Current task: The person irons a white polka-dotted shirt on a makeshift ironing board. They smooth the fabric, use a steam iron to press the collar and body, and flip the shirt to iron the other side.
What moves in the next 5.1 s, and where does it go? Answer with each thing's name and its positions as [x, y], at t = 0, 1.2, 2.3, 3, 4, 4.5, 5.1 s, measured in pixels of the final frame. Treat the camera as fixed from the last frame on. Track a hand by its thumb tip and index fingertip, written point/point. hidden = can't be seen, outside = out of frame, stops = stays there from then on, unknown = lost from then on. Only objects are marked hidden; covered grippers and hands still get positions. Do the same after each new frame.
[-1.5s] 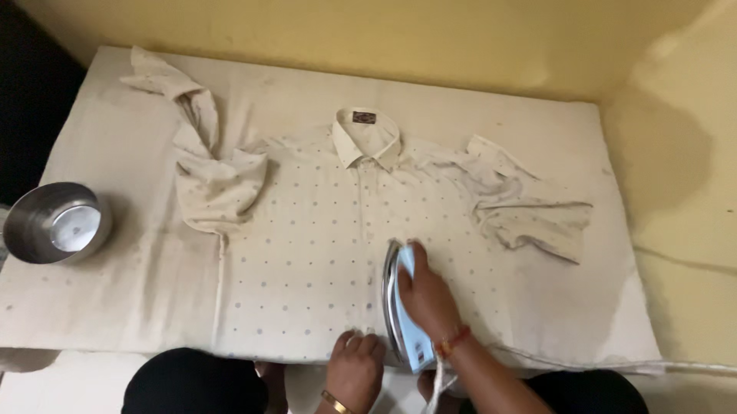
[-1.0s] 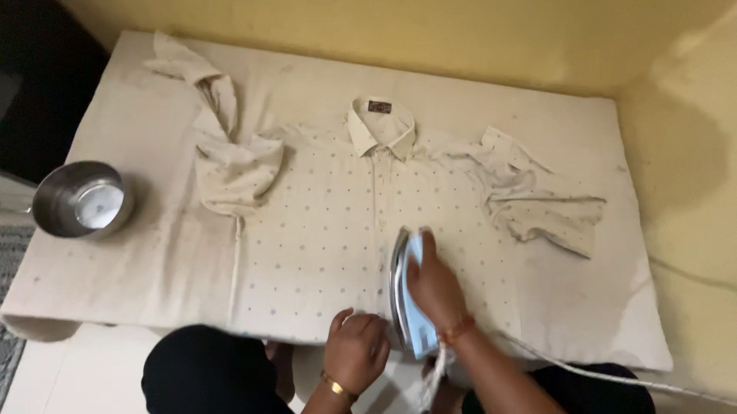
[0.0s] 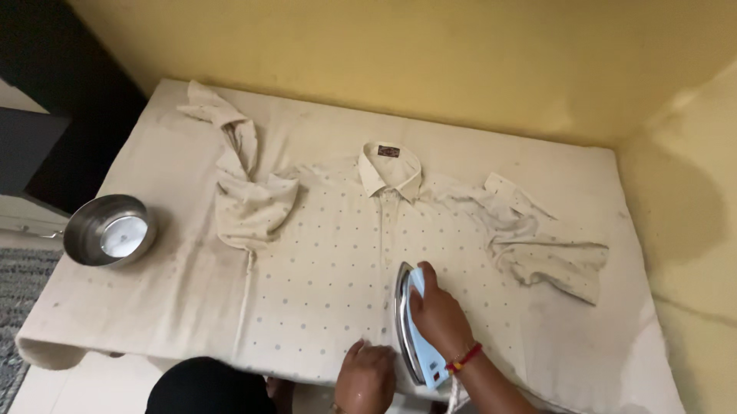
light blue clothes iron: [418, 327] [457, 257] [457, 306] [469, 214] [447, 185] [439, 193] [447, 190]
white polka-dotted shirt: [374, 271] [375, 268] [402, 263] [399, 253] [373, 264] [382, 250] [382, 258]
left hand: [387, 369]/[391, 355] [384, 368]/[390, 356] [453, 207]/[470, 192] [465, 148]/[447, 146] [400, 174]/[396, 171] [406, 188]/[408, 176] [409, 178]/[412, 177]
right hand: [413, 287]/[427, 259] [463, 224]/[482, 205] [457, 296]/[475, 273] [480, 180]/[497, 164] [443, 149]/[449, 133] [453, 155]/[469, 144] [466, 151]/[486, 144]

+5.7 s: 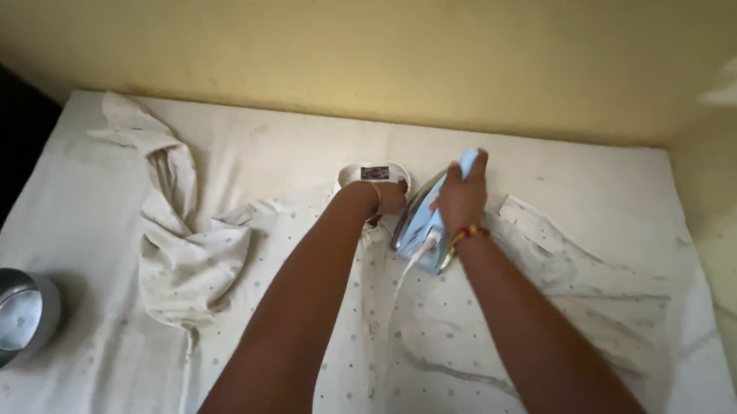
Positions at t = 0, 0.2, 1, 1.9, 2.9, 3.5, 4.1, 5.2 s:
light blue clothes iron: [435, 216] [456, 197] [433, 224] [427, 324] [415, 321] [470, 230] [444, 210] outside
white polka-dotted shirt: [368, 301] [374, 301] [372, 300] [363, 311] [358, 303] [380, 309] [385, 306] [370, 312]
left hand: [397, 205]/[407, 194] [392, 207]/[397, 202] [400, 212]/[399, 186] [361, 240]/[369, 220] [365, 234]/[367, 229] [371, 290]/[373, 265] [371, 330]/[368, 301] [387, 390]/[393, 364]
right hand: [453, 166]/[476, 147] [464, 151]/[483, 128] [442, 181]/[463, 157] [427, 284]/[446, 242] [410, 274]/[429, 238] [479, 188]/[497, 166] [460, 164]/[488, 146] outside/[478, 362]

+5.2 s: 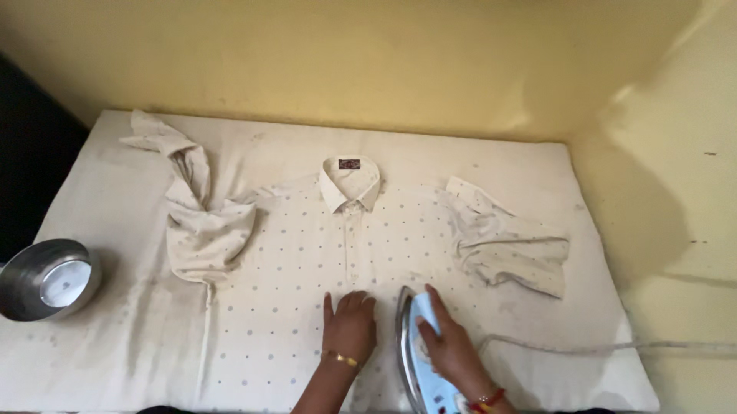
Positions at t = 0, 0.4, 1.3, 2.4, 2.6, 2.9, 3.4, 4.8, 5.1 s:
light blue clothes iron: [426, 354] [420, 286] outside [690, 376] stops
white polka-dotted shirt: [349, 278] [352, 274] [361, 261] [355, 267] [357, 268] [363, 268] [362, 278] [362, 248] [361, 264]
left hand: [365, 319]/[369, 301] [359, 360]/[361, 333] [357, 385]/[354, 363] [198, 360]/[164, 384] [210, 367]/[211, 374] [273, 401]/[260, 397] [320, 374]/[313, 387] [342, 376]/[344, 370] [339, 378]/[343, 375]
right hand: [419, 317]/[433, 281] [418, 242]/[432, 220] [634, 332]/[646, 339] [619, 350]/[647, 346] [545, 362]/[554, 351] [407, 396]/[405, 383] outside/[354, 410] [453, 286]/[455, 284] [372, 328]/[363, 314]

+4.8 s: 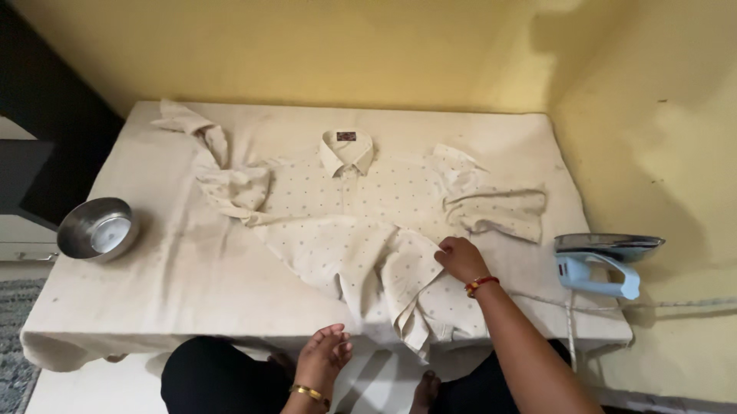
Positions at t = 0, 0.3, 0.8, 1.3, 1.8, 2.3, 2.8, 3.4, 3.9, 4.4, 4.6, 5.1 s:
white polka-dotted shirt: [357, 230] [349, 231] [376, 189] [399, 223] [397, 224] [387, 179] [327, 18] outside outside outside outside [383, 211]
left hand: [336, 335]/[339, 331] [336, 343]/[340, 342] [302, 333]/[341, 336] [314, 338]/[319, 327] [310, 332]/[300, 316] [221, 196]/[229, 188] outside unknown
right hand: [437, 253]/[439, 252] [352, 269]/[346, 261] [583, 141]/[556, 132] [562, 256]/[551, 255] [563, 248]/[555, 249] [599, 146]/[589, 133] outside unknown

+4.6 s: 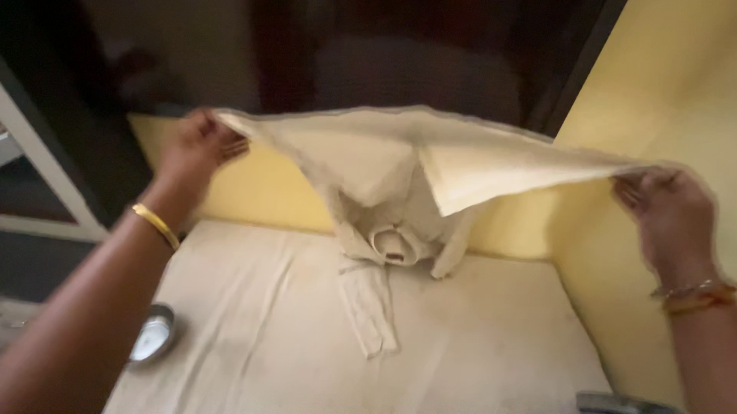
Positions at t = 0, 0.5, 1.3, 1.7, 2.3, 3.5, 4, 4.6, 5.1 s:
white polka-dotted shirt: [403, 184] [406, 329] [404, 362] [426, 212] [381, 280] [379, 341] [383, 339] [381, 328] [380, 325]
left hand: [225, 122]/[227, 127] [261, 357]/[263, 359] [366, 406]/[366, 413] [310, 138]/[309, 141] [243, 291]/[247, 281] [274, 298]/[271, 302] [273, 264]/[270, 263] outside outside/[362, 410]
right hand: [650, 172]/[641, 172] [598, 370]/[588, 358] [461, 393]/[461, 403] [623, 187]/[618, 183] [555, 339]/[556, 333] [484, 309]/[493, 316] [488, 278]/[492, 279] outside outside

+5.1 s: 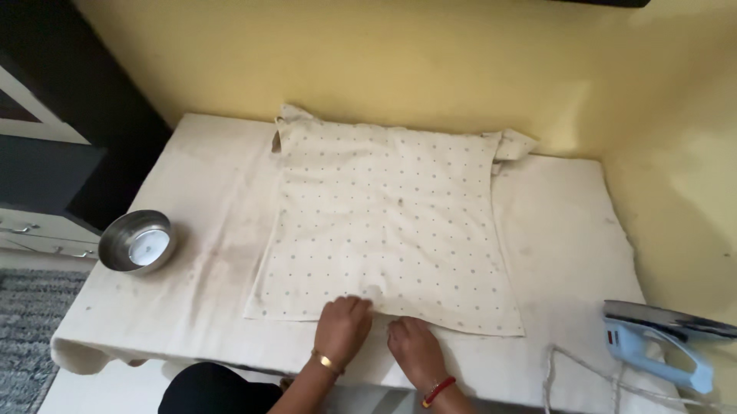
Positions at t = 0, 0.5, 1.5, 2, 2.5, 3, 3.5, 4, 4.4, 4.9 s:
left hand: [367, 318]/[370, 309] [372, 341]/[368, 340] [365, 334]/[366, 327] [355, 336]/[356, 333] [320, 325]/[324, 316] [302, 332]/[308, 322] [368, 349]/[369, 344] [370, 345]/[368, 344] [379, 351]/[378, 350] [381, 345]/[377, 328]
right hand: [392, 335]/[391, 328] [391, 337]/[390, 325] [421, 342]/[418, 329] [444, 339]/[440, 333] [456, 351]/[449, 337] [450, 351]/[444, 338] [391, 350]/[393, 347] [391, 338]/[394, 338] [393, 350]/[395, 348] [509, 320]/[535, 308]

